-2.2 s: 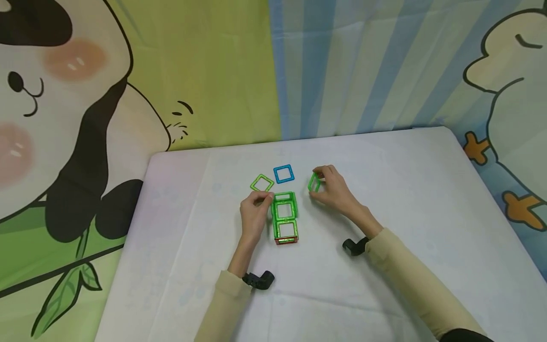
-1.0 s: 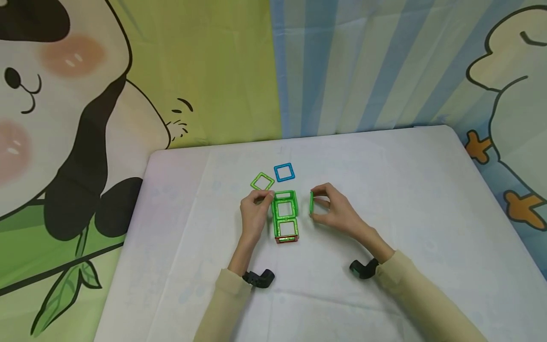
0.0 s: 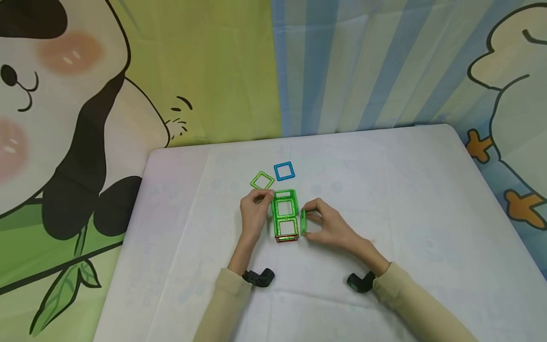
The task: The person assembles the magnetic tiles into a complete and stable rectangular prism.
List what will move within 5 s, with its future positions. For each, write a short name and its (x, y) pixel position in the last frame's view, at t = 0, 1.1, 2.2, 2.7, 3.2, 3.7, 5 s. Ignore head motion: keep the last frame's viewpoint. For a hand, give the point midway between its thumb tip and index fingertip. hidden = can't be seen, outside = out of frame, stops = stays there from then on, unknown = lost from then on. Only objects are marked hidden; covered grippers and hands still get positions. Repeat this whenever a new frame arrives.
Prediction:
green square magnetic tile: (303, 222) (299, 223) (299, 225) (305, 218) (308, 208) (308, 202) (306, 195)
green magnetic tile box with red end: (285, 216) (285, 216) (287, 216) (290, 216) (293, 213) (295, 212) (297, 206)
left hand: (271, 192) (271, 192) (273, 189) (270, 194) (269, 202) (272, 210) (277, 205)
right hand: (303, 224) (299, 224) (294, 229) (304, 224) (314, 212) (316, 203) (315, 205)

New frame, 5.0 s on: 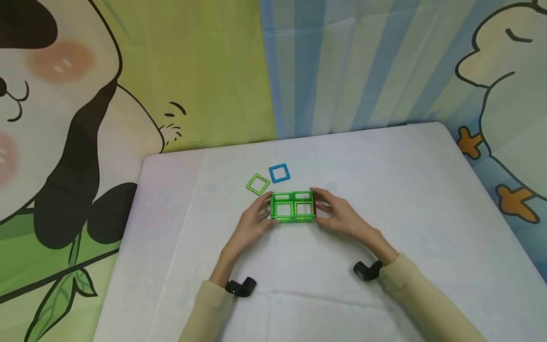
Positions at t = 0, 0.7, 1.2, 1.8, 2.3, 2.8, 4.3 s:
blue square magnetic tile: (279, 173) (279, 173) (279, 173) (281, 173) (281, 173) (275, 173) (303, 193)
left hand: (272, 207) (270, 200) (268, 175) (281, 172) (280, 173) (273, 171) (305, 195)

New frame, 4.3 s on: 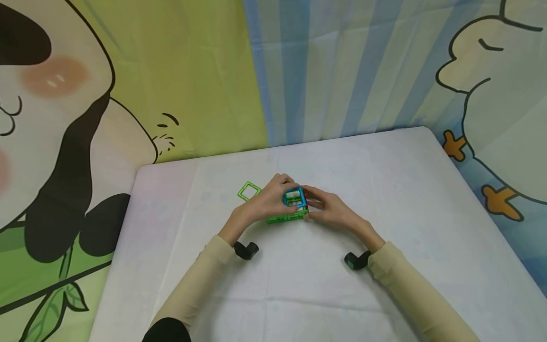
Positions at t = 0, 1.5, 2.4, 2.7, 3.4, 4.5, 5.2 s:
lime green square magnetic tile: (250, 193) (250, 193) (250, 193) (253, 193) (252, 194) (252, 198) (272, 201)
left hand: (297, 200) (298, 200) (261, 188) (252, 189) (248, 194) (253, 200) (274, 203)

